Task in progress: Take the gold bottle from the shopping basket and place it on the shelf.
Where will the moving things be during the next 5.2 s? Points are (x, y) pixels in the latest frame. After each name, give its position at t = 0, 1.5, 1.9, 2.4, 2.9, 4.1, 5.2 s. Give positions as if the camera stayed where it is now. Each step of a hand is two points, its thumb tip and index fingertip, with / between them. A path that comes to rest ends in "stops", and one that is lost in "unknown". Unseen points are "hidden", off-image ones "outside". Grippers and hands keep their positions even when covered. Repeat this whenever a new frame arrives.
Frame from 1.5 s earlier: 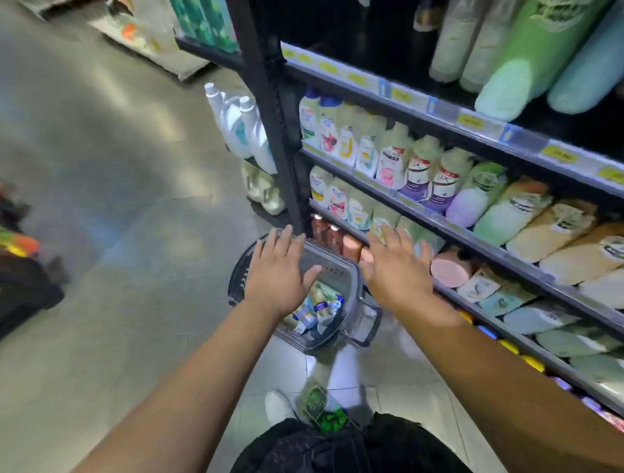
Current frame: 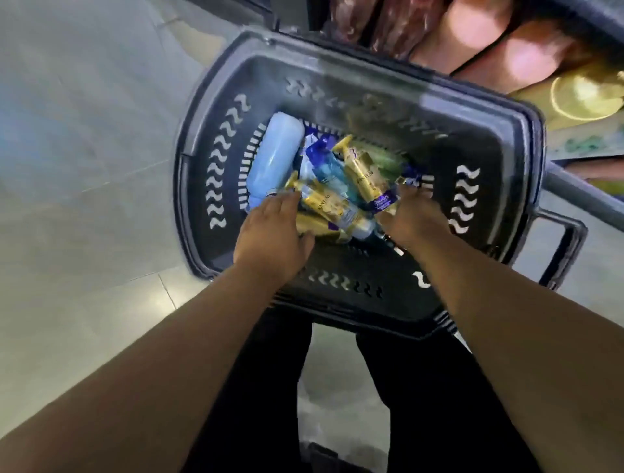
gold Pantene pump bottle with purple label: (369, 178) (282, 211) (273, 209) (283, 207) (283, 222) hidden hidden
gold Pantene pump bottle with light blue label: (331, 207) (331, 207) (325, 202) (343, 220) (434, 195) hidden hidden
left hand: (309, 226)/(294, 187) (287, 186)/(280, 193) (270, 187)/(265, 190) (286, 180)/(282, 181) (296, 113)/(285, 130) unknown
right hand: (381, 208)/(401, 183) (287, 218)/(306, 207) (333, 222)/(355, 193) (334, 233)/(350, 219) (466, 149)/(427, 192) unknown

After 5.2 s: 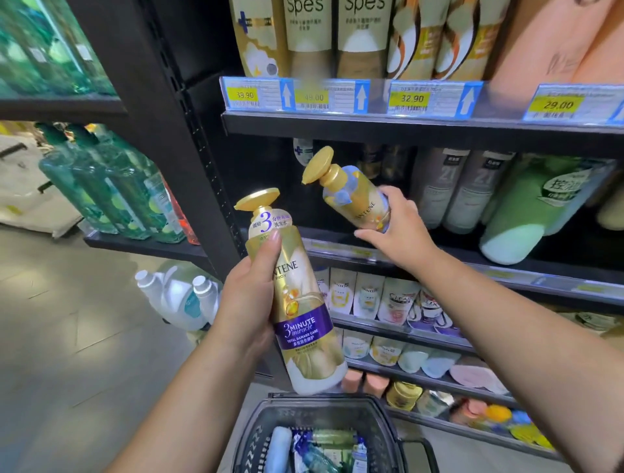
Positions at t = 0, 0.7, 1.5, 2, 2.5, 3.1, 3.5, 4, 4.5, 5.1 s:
gold Pantene pump bottle with purple label: (293, 297) (313, 312) (328, 262) (327, 243) (326, 251) (336, 217) (346, 188) (370, 183) (389, 162) (398, 149)
gold Pantene pump bottle with light blue label: (359, 200) (377, 193) (363, 176) (363, 157) (366, 151) (365, 159) stops
left hand: (281, 232)/(299, 249) (297, 253)/(311, 259) (308, 210)/(321, 222) (306, 199)/(318, 209) (303, 209)/(314, 219) (315, 175)/(328, 188) (338, 163)/(347, 173) (371, 188)/(368, 172) (348, 186)/(348, 186) (357, 194)/(358, 184)
right hand: (356, 231)/(373, 192) (359, 221)/(375, 223) (346, 205)/(370, 194) (348, 185)/(368, 175) (351, 181)/(372, 168) (350, 210)/(348, 207) (349, 218)/(365, 201) (358, 215)/(380, 190) (370, 189)/(397, 177) (381, 179)/(402, 171)

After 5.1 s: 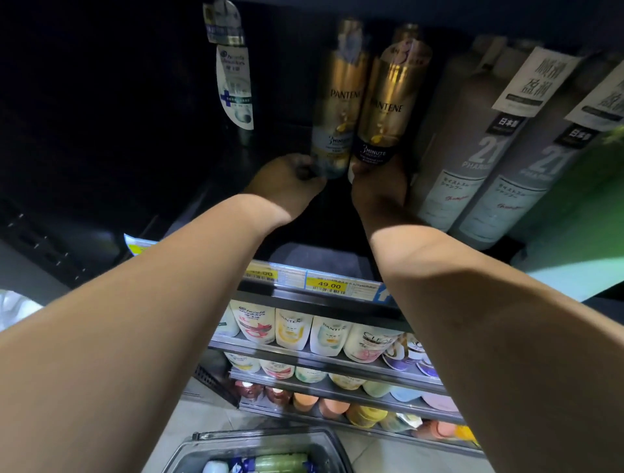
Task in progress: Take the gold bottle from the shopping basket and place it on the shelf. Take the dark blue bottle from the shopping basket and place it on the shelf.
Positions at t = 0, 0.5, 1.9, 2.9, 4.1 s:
left hand: (322, 178)/(324, 161) (329, 191)/(328, 147) outside outside outside
right hand: (360, 155)/(390, 144) (365, 162)/(397, 146) outside outside outside

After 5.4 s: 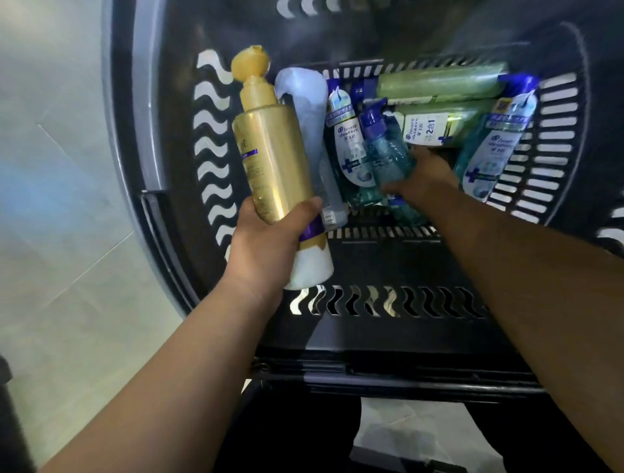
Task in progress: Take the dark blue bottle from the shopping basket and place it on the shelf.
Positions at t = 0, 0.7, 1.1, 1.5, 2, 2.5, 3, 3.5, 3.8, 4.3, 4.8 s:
gold Pantene pump bottle with purple label: (280, 176) (276, 239) hidden hidden hidden hidden hidden hidden hidden hidden hidden
teal Head & Shoulders bottle with dark blue pump: (390, 164) (515, 201) hidden hidden hidden hidden hidden hidden hidden hidden hidden
left hand: (319, 198)/(289, 192) (333, 295)/(311, 270) unknown
right hand: (384, 187)/(410, 159) (500, 253)/(456, 174) unknown

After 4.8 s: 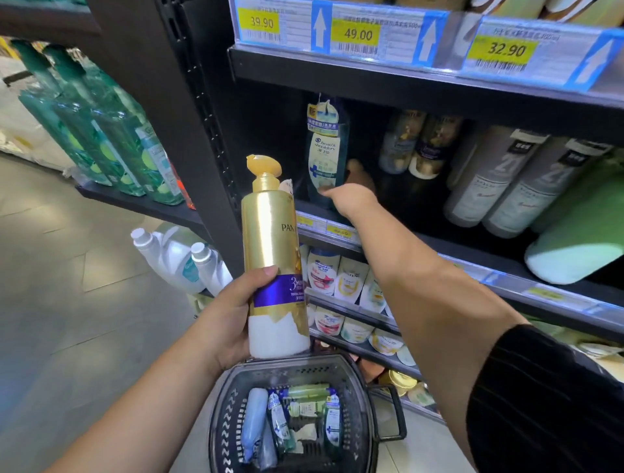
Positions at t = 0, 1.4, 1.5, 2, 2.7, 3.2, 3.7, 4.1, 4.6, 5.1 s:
gold Pantene pump bottle with purple label: (273, 263) (270, 230) (273, 226) (318, 209) (396, 169) (415, 172) (422, 170) (430, 160) (436, 155) (433, 161)
teal Head & Shoulders bottle with dark blue pump: (327, 151) (320, 122) (319, 127) stops
left hand: (284, 288)/(303, 277) (276, 230)/(292, 242) (275, 228)/(296, 240) (324, 196)/(337, 209) (404, 156)/(403, 170) (435, 182)/(413, 167) (393, 166)/(398, 174) (390, 142)/(411, 168) (402, 126)/(416, 151) (392, 152)/(386, 174)
right hand: (317, 185)/(338, 171) (316, 146)/(340, 140) (326, 141)/(347, 139) (374, 193)/(376, 181) (385, 208)/(405, 203) (393, 206)/(419, 207) (417, 213)/(413, 220) (405, 203)/(412, 199) (413, 202)/(422, 183) (407, 213)/(416, 219)

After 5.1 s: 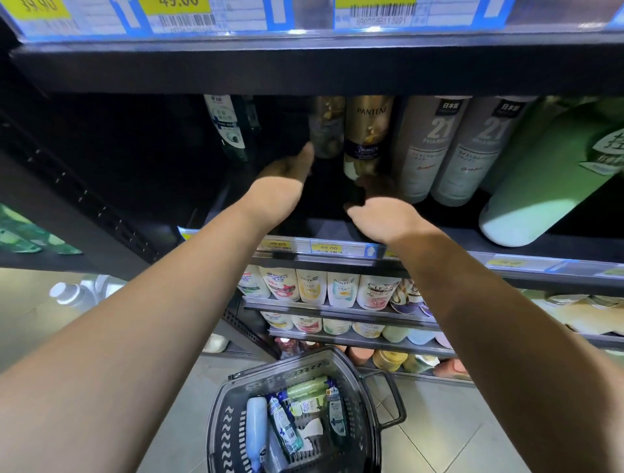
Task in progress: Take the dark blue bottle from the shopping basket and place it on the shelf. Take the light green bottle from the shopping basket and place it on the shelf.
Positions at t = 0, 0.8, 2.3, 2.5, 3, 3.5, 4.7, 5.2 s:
pale blue Clear shampoo bottle: (256, 431) (256, 431) (252, 426) (253, 424) (258, 423) (261, 454) (264, 426) (250, 433)
teal Head & Shoulders bottle with dark blue pump: (335, 412) (335, 412) (335, 412) (335, 412) (335, 412) (335, 412) (319, 416) (293, 428)
left hand: (311, 140)/(315, 164) (263, 344)/(251, 302) (231, 466)/(214, 443) (230, 466)/(215, 444) (233, 445)/(229, 442) (258, 446)/(261, 453) (262, 442)/(273, 442) outside/(254, 449)
right hand: (349, 203)/(361, 206) (303, 348)/(305, 289) (241, 426)/(263, 412) (244, 422)/(265, 410) (261, 441)/(268, 409) (280, 464)/(259, 436) (311, 416)/(321, 405) (286, 405)/(286, 405)

